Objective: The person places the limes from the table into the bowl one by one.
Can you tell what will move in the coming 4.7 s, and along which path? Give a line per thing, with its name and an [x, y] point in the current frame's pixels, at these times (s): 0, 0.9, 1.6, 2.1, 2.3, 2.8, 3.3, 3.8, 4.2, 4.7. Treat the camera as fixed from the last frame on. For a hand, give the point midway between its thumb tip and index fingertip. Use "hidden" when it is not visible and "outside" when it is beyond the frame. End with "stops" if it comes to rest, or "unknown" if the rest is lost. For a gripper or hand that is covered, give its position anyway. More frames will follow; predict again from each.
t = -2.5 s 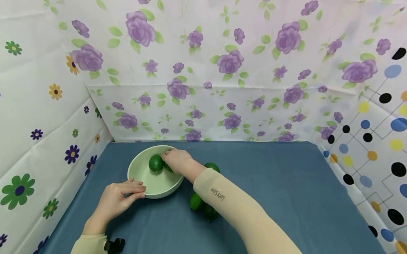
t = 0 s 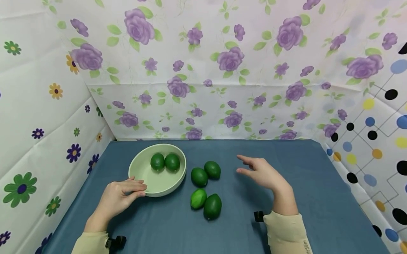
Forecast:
right hand: [233, 161] [221, 175] [216, 178] [215, 198] [213, 201] [208, 205] stops

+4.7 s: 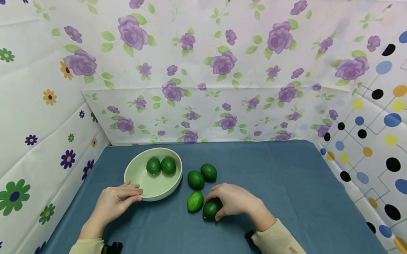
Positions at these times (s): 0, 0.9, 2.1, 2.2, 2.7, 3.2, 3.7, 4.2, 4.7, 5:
large dark green lime: [212, 209] [214, 207] [218, 200] [218, 200] [219, 196] [213, 190] [207, 185] [199, 183] [186, 181] [176, 177]
right hand: [207, 209] [208, 208] [212, 201] [211, 201] [212, 196] [207, 191] [201, 186] [193, 183] [180, 182] [171, 177]

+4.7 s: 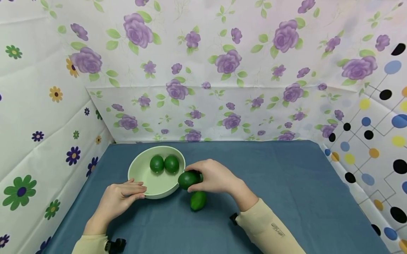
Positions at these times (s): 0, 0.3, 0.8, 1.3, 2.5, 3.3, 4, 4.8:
large dark green lime: [189, 179] [180, 175] [171, 173] [170, 175] stops
right hand: [184, 180] [174, 175] [167, 172] [167, 176] [168, 179] [169, 177] [169, 176] [163, 174]

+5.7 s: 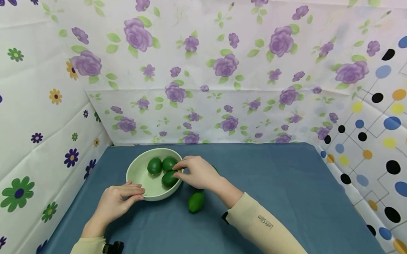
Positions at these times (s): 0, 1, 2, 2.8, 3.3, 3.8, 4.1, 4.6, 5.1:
right hand: [172, 172] [211, 166] [191, 200] [190, 204] [191, 203] [192, 206] [192, 205] [193, 206] [192, 201]

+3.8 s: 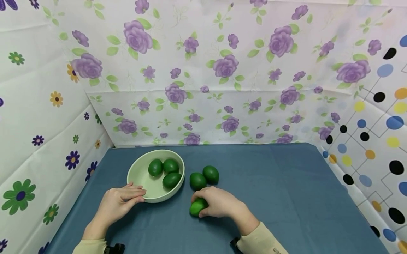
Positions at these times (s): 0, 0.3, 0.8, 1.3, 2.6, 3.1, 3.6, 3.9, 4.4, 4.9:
bright green lime: [198, 207] [199, 207] [200, 208] [199, 203] [200, 195] [201, 193] [201, 188] [201, 185] [197, 181] [187, 177]
right hand: [193, 208] [193, 207] [194, 207] [193, 202] [194, 195] [195, 192] [196, 187] [197, 184] [191, 180] [183, 177]

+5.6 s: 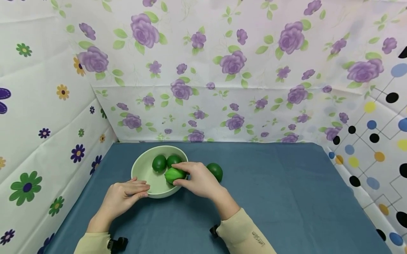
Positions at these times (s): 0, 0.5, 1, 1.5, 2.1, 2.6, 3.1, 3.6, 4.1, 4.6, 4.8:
bright green lime: [175, 175] [170, 177] [163, 181] [159, 185] stops
right hand: [170, 173] [165, 176] [159, 180] [156, 185] [155, 186] [155, 187] [155, 186] [155, 185] [156, 182] [161, 174] [165, 173]

